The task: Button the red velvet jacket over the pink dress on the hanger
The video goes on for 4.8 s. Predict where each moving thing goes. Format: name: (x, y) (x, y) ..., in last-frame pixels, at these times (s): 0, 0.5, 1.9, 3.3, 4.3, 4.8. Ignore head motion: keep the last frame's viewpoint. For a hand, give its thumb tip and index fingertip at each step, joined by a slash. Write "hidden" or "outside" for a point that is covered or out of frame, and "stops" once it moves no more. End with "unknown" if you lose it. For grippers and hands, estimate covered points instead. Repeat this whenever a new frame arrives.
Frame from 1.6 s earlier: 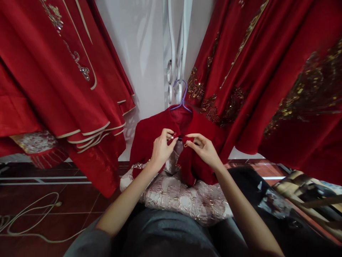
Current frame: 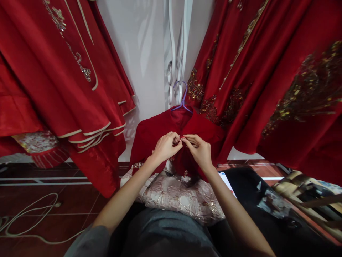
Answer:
left hand: (180, 143)/(180, 143) (182, 143)/(182, 145) (170, 154)/(169, 153) (163, 153)/(162, 150) (164, 172)/(163, 165) (165, 169)/(164, 167)
right hand: (185, 141)/(184, 138) (185, 142)/(186, 137) (170, 164)/(173, 157) (166, 151)/(162, 147) (182, 166)/(178, 162) (177, 168)/(179, 165)

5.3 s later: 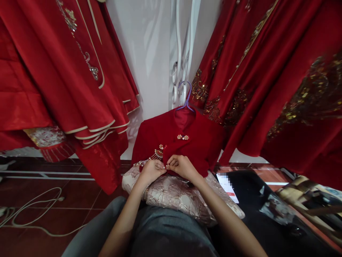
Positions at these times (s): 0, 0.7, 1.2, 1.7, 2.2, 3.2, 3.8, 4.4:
red velvet jacket: (179, 145) (179, 145) (180, 145) (179, 144) (181, 145) (184, 146) (188, 146) (185, 126)
left hand: (166, 171)/(165, 169) (166, 171)/(165, 169) (165, 169)/(163, 167) (167, 170)/(165, 168) (165, 150)/(166, 150) (184, 139)/(183, 139) (185, 139)/(188, 137) (141, 120)/(144, 115)
right hand: (169, 167)/(167, 165) (172, 167)/(169, 165) (177, 167)/(176, 164) (170, 169)/(170, 167) (186, 177)/(185, 173) (191, 176)/(187, 171) (187, 143)/(187, 145) (210, 124)/(216, 125)

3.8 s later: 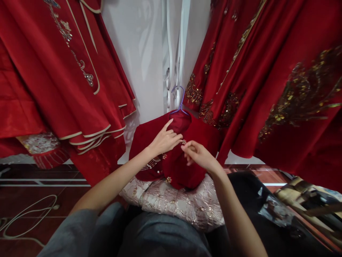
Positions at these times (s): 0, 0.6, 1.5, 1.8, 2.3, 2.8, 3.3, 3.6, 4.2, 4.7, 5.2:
red velvet jacket: (176, 150) (176, 131) (133, 160) stops
pink brocade dress: (171, 199) (171, 199) (173, 181) (173, 184) (176, 187) (176, 187) (176, 187) (177, 187) (177, 185) (173, 182) (173, 182)
left hand: (179, 142)/(183, 140) (137, 125)/(140, 119) (151, 126)/(152, 126) (143, 143)/(138, 149) (180, 150)/(179, 151) (181, 156)/(179, 156) (182, 156)/(180, 157) (184, 158)/(182, 158) (177, 145)/(178, 147) (134, 132)/(134, 134) (132, 130)/(133, 130)
right hand: (181, 147)/(181, 148) (204, 127)/(211, 127) (225, 136)/(223, 136) (212, 150)/(215, 155) (220, 146)/(223, 141) unknown

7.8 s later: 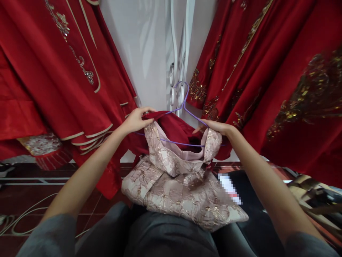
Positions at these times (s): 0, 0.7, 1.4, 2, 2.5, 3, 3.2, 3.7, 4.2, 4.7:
red velvet jacket: (176, 131) (184, 132) (186, 145) (182, 146) (182, 148) stops
left hand: (153, 119)/(158, 113) (143, 121)/(146, 115) (171, 138)/(170, 135) (177, 146)/(175, 144) (181, 149)/(180, 145) (180, 147)/(180, 145) (181, 147)/(181, 146) (182, 148)/(182, 148) (184, 147)/(184, 147) (181, 143)/(182, 145)
right hand: (198, 120)/(200, 129) (239, 128)/(233, 122) (188, 150)/(192, 147) (184, 150)/(186, 142) (185, 146)/(185, 142) (186, 146)/(184, 140) (186, 146)/(185, 140) (186, 146)/(184, 140) (188, 147)/(185, 139) (183, 155)/(186, 139)

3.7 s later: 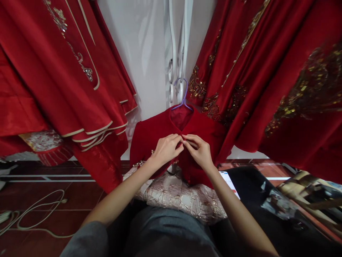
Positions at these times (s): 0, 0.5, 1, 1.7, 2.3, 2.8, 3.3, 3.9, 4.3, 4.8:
red velvet jacket: (180, 143) (180, 142) (180, 143) (180, 146) (179, 144) (179, 144) (179, 144) (176, 148) (174, 149) (174, 151)
left hand: (181, 144)/(181, 144) (183, 143)/(183, 143) (180, 139)/(181, 141) (181, 165)/(178, 161) (163, 156)/(162, 154) (163, 155)/(162, 149) (164, 155)/(164, 149) (161, 155)/(161, 150) (159, 155)/(159, 152) (146, 168)/(150, 165)
right hand: (185, 142)/(183, 136) (186, 143)/(184, 135) (182, 151)/(185, 135) (185, 155)/(187, 152) (172, 158)/(173, 153) (168, 151)/(167, 149) (170, 151)/(168, 148) (165, 154)/(163, 151) (164, 153)/(161, 149) (178, 163)/(174, 160)

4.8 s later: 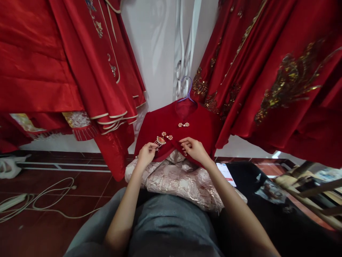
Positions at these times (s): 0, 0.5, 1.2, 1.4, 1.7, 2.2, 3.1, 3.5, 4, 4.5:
left hand: (155, 149)/(158, 146) (163, 158)/(162, 156) (167, 161)/(166, 157) (168, 159)/(166, 156) (167, 160)/(167, 157) (153, 153)/(153, 148) (169, 159)/(168, 157) (168, 148)/(168, 147) (168, 137)/(169, 137) (180, 129)/(180, 125)
right hand: (183, 143)/(179, 141) (185, 162)/(184, 156) (170, 157)/(171, 154) (171, 157)/(171, 154) (170, 157)/(170, 155) (182, 148)/(180, 146) (173, 159)/(173, 156) (178, 162)/(177, 158) (183, 163)/(182, 159) (188, 167)/(187, 164)

